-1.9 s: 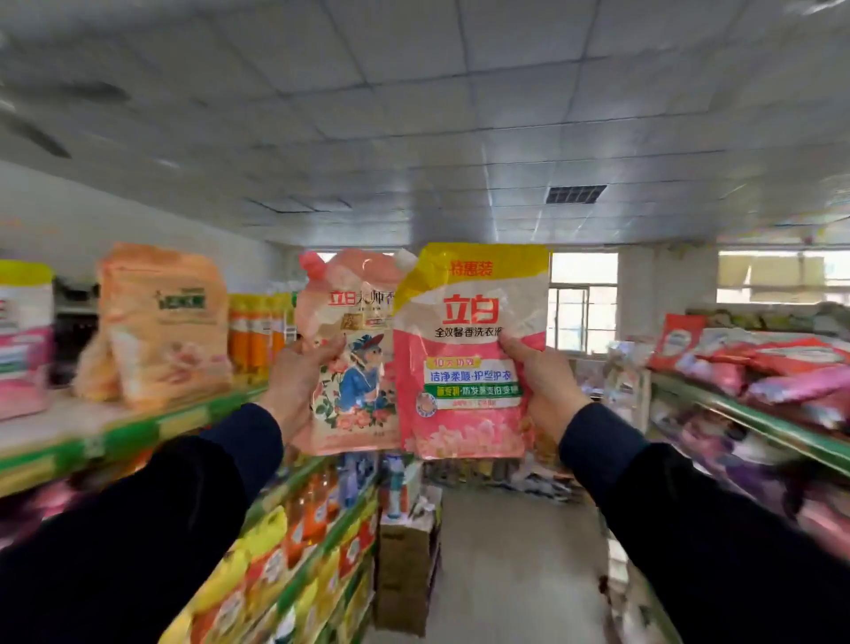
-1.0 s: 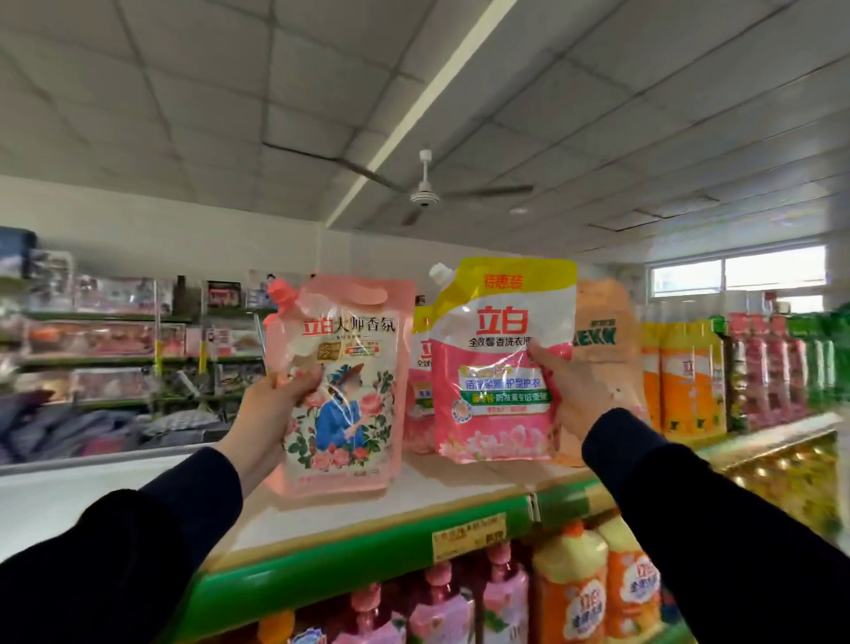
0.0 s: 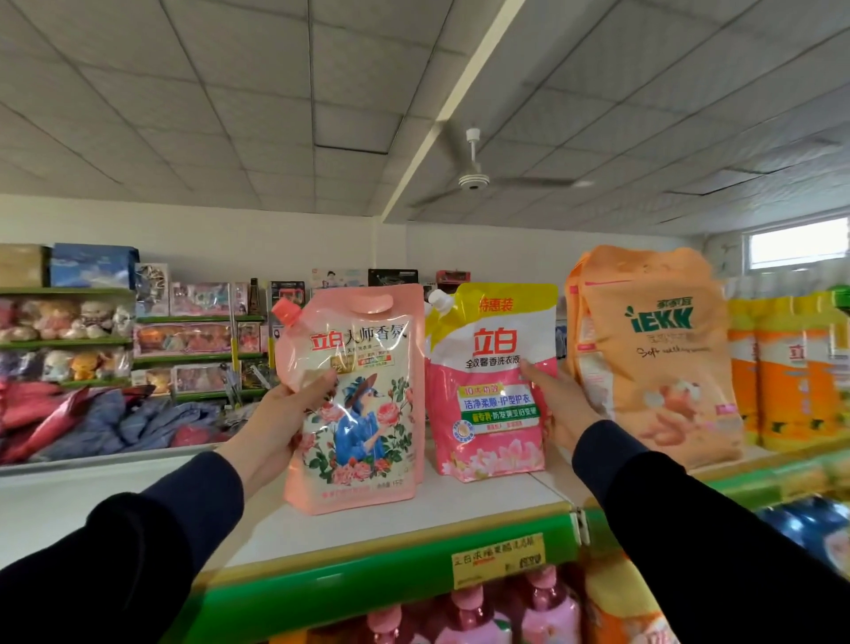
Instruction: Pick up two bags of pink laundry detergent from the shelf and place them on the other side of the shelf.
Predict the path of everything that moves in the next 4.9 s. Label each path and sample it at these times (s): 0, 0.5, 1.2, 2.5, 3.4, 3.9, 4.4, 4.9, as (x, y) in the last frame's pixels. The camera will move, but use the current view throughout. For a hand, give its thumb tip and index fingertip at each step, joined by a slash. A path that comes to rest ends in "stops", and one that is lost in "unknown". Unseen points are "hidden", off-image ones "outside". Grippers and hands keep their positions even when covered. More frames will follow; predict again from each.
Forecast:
left hand: (337, 377)/(339, 380) (329, 383)/(326, 380) (324, 364)/(266, 314) unknown
right hand: (515, 365)/(514, 366) (478, 386)/(548, 345) (471, 402)/(536, 340) unknown

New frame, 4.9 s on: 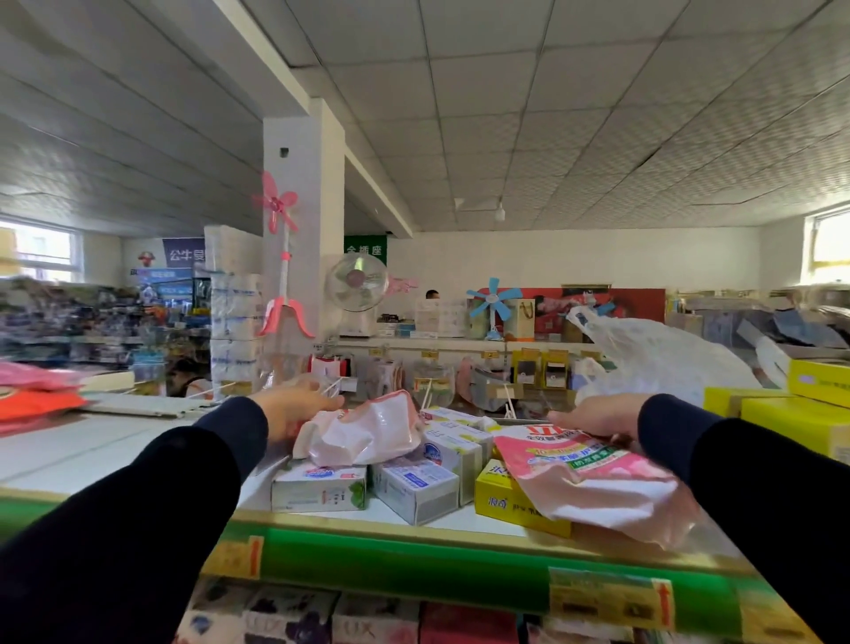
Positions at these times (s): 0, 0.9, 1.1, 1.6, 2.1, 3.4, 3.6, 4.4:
pink and yellow detergent pouch: (361, 432) (380, 325) (380, 320) (352, 363) (357, 363) (362, 364) (356, 363) (300, 365)
pink and yellow detergent pouch: (595, 475) (552, 351) (518, 304) (509, 362) (521, 367) (545, 394) (497, 342) (432, 340)
left hand: (347, 404)/(332, 392) (344, 262)/(350, 237) (342, 252)/(352, 217) (313, 308)/(266, 257) (319, 301)/(324, 290) (331, 318)/(329, 316) (332, 316)/(332, 321) (276, 319)/(276, 319)
right hand: (543, 411)/(572, 426) (548, 255)/(546, 274) (554, 223)/(545, 241) (555, 286)/(549, 304) (542, 241)/(547, 248) (527, 260)/(538, 265) (517, 205)/(519, 219) (461, 267)/(458, 281)

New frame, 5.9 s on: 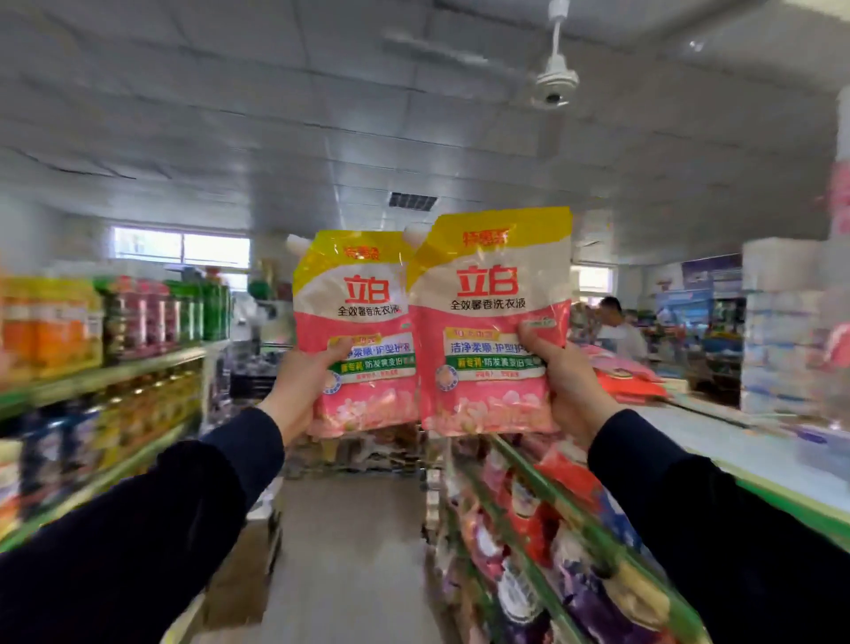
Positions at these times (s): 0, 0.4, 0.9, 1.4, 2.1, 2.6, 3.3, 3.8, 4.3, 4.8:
pink and yellow detergent pouch: (360, 333) outside outside outside outside stops
pink and yellow detergent pouch: (491, 323) (196, 326) (10, 304) outside outside outside outside outside outside outside
left hand: (354, 341)/(348, 340) outside outside outside outside outside outside outside outside outside
right hand: (512, 331)/(510, 337) (224, 333)/(230, 340) (39, 314)/(44, 317) outside outside outside outside outside outside outside

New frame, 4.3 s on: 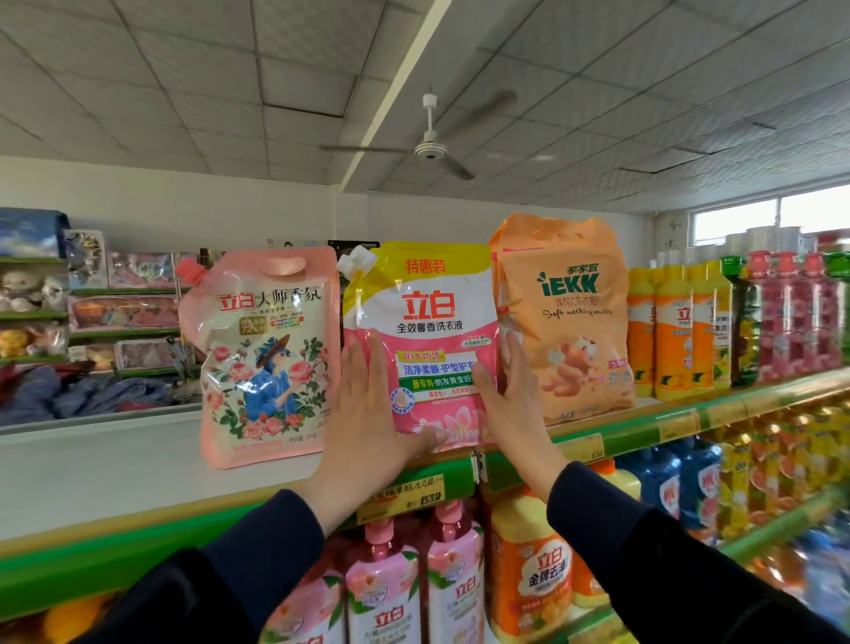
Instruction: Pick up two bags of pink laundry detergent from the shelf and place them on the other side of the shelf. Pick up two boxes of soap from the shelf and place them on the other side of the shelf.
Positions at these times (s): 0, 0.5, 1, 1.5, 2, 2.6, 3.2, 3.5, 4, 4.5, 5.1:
left hand: (448, 426)/(363, 328) (494, 438)/(440, 325) outside/(800, 486) unknown
right hand: (473, 361)/(503, 324) (511, 406)/(568, 339) outside unknown

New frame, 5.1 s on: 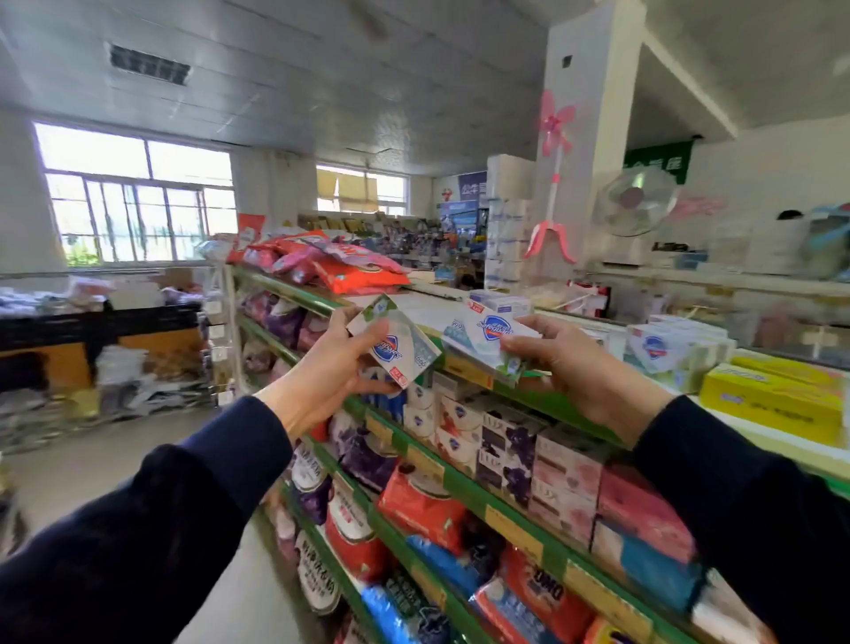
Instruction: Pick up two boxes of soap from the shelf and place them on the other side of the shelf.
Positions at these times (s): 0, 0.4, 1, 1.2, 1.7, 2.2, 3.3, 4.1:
white and green soap box: (394, 341) (12, 458) hidden hidden hidden hidden hidden hidden
white and green soap box: (489, 339) (165, 416) hidden hidden hidden hidden hidden hidden
left hand: (389, 324)/(379, 314) (25, 496)/outside unknown
right hand: (499, 343)/(500, 327) (199, 409)/(198, 385) unknown

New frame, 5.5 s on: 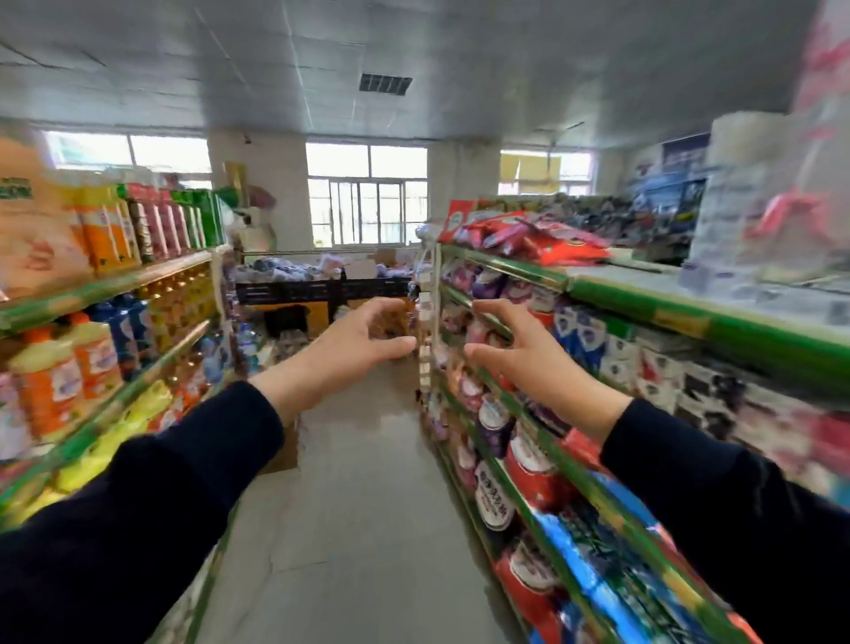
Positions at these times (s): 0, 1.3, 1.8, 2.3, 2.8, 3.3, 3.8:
white and pink soap box: hidden (697, 266) (711, 277) (689, 272) (692, 275) (645, 251) (529, 262)
white and pink soap box: hidden (725, 278) (728, 284) (745, 282) (751, 284) (714, 261) (591, 270)
left hand: (418, 337)/(410, 301) (687, 259)/(690, 239) (722, 261)/(727, 271) (683, 263)/(707, 260) (684, 278)/(685, 266) (637, 252)/(636, 245) (522, 265)/(518, 256)
right hand: (463, 343)/(472, 300) (725, 255)/(737, 239) (717, 271)/(719, 265) (760, 275)/(745, 252) (743, 278)/(769, 269) (726, 262)/(722, 254) (607, 267)/(597, 262)

